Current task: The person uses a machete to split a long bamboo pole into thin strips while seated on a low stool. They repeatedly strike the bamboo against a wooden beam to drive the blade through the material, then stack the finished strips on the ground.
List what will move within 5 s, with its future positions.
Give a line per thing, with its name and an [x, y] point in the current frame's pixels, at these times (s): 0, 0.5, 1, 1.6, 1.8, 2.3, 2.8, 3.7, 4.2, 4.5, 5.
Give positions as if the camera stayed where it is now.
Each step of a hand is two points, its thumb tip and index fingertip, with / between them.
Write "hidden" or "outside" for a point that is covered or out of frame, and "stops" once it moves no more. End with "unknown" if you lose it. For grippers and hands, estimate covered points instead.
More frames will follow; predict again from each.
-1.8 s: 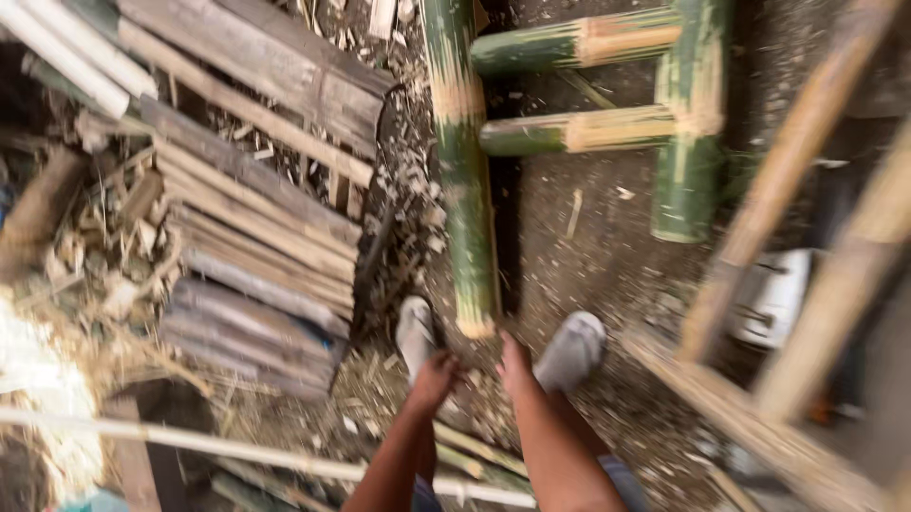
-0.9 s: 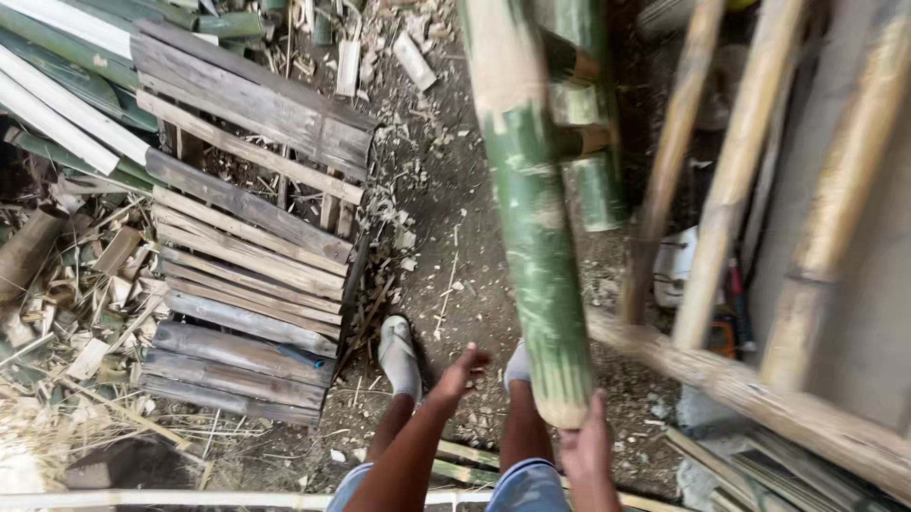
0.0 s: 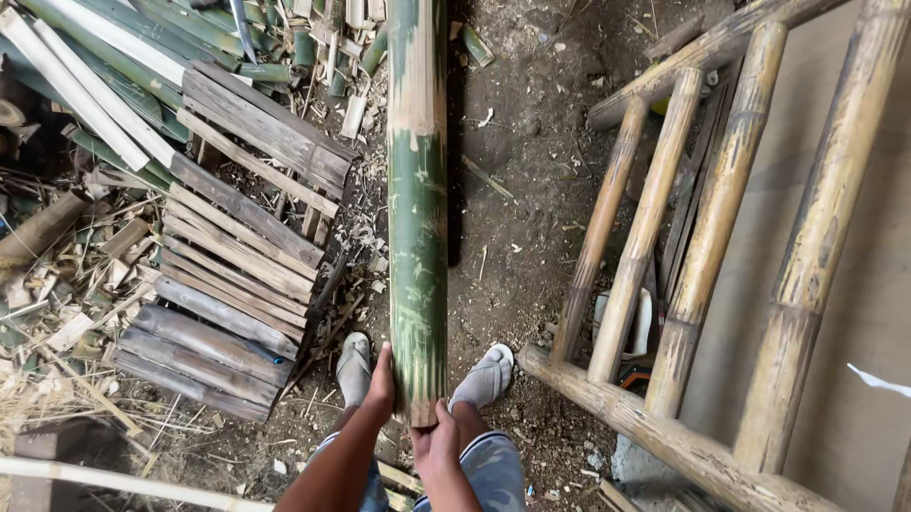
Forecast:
green bamboo ladder-like frame: [417, 156] [433, 143] [508, 162] [468, 197] [449, 207] [453, 221] [440, 211] [435, 153] [391, 60] stops
left hand: [386, 340]/[412, 342] [396, 344]/[424, 350] [454, 359]/[460, 361] [423, 359]/[429, 361] [411, 367]/[418, 370] [406, 388]/[412, 391] [376, 367]/[381, 370] [375, 354]/[379, 356] [353, 360]/[376, 371] [341, 349]/[384, 341] [258, 492]/[250, 473]
right hand: [445, 396]/[432, 388] [451, 401]/[440, 390] [526, 395]/[526, 387] [489, 415]/[485, 405] [470, 401]/[461, 392] [469, 372]/[460, 366] [502, 338]/[499, 333] [490, 341]/[496, 348] [375, 372]/[385, 354] [377, 360]/[368, 345] outside/[305, 506]

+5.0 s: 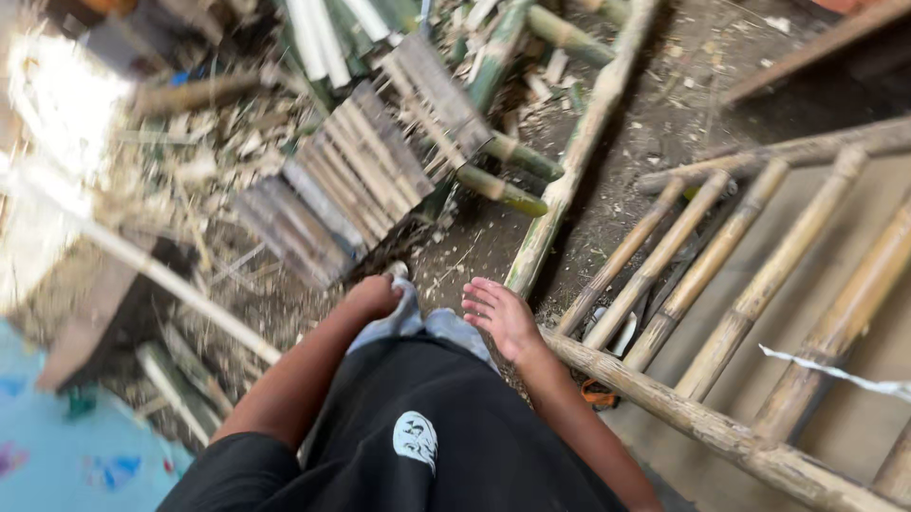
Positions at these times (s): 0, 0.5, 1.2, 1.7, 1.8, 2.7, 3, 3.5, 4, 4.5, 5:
machete with dark handle: [336, 231] [336, 231] [336, 231] [334, 224] [336, 226] [64, 198] [83, 211] [178, 222] [131, 201] [152, 211] [178, 227]
long pale bamboo strip: [142, 263] [142, 263] [142, 263] [142, 263] [142, 263] [142, 263] [142, 263] [204, 273] [200, 289] [242, 316] [185, 266]
left hand: [403, 289]/[390, 283] [331, 345]/[325, 342] [297, 275]/[302, 276] [315, 289]/[318, 290] [310, 294]/[313, 295] [182, 288]/[188, 290] [167, 281]/[174, 284] [236, 294]/[230, 301] [238, 302]/[217, 319] [244, 304]/[228, 316] [214, 281]/[210, 290]
right hand: [492, 281]/[473, 278] [350, 290]/[342, 293] [330, 272]/[337, 267] [359, 251]/[363, 242] [359, 246]/[364, 240] [75, 176]/[76, 162] [80, 187]/[84, 176] [179, 194]/[167, 194] [145, 177]/[137, 166] [164, 185]/[153, 178] [179, 192]/[175, 187]

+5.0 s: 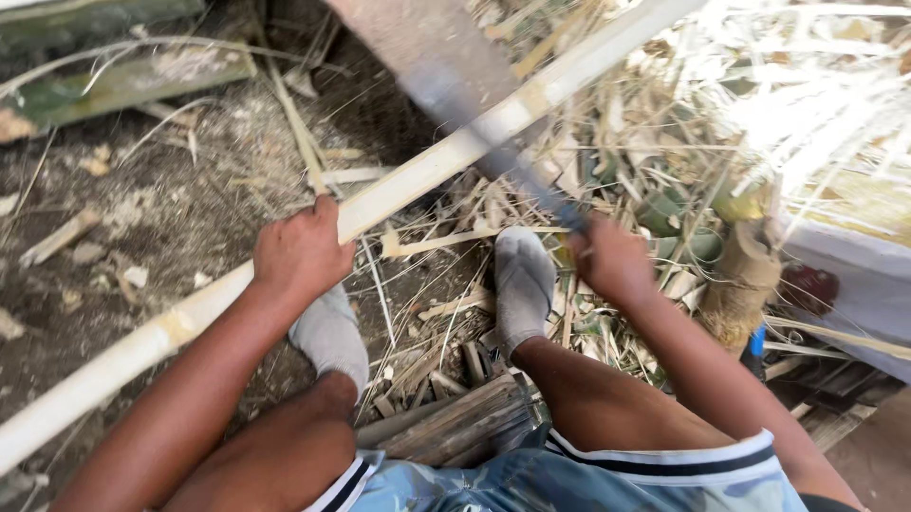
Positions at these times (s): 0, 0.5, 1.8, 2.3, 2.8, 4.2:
machete with dark handle: [505, 156] [541, 115] [556, 106] [499, 151] [553, 94] [758, 87]
long pale bamboo strip: [406, 182] [408, 176] [400, 169] [424, 158] [420, 158] [423, 170]
left hand: [342, 239]/[322, 217] [321, 262]/[298, 239] [276, 291]/[243, 280] [314, 256]/[289, 237] [311, 279]/[281, 260] [314, 278]/[290, 257]
right hand: [582, 234]/[594, 224] [566, 236]/[580, 234] [586, 202]/[607, 201] [568, 214]/[586, 207] [578, 227]/[588, 213] [722, 160]/[728, 170]

